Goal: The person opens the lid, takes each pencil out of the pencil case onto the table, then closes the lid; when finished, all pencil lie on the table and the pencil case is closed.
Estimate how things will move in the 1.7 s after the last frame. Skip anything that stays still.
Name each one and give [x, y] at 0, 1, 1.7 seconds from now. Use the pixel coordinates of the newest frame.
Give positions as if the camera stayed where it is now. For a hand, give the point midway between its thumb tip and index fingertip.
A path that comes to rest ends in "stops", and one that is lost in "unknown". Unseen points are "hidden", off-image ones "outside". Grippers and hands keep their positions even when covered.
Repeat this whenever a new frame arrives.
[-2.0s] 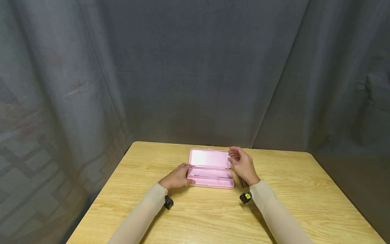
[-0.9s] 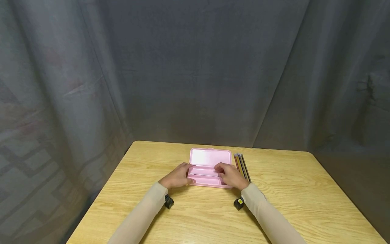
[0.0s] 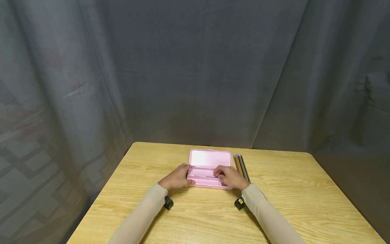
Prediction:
dark blue pencil: [210, 177] [211, 176] [232, 152]
right hand: [219, 178] [220, 179] [238, 157]

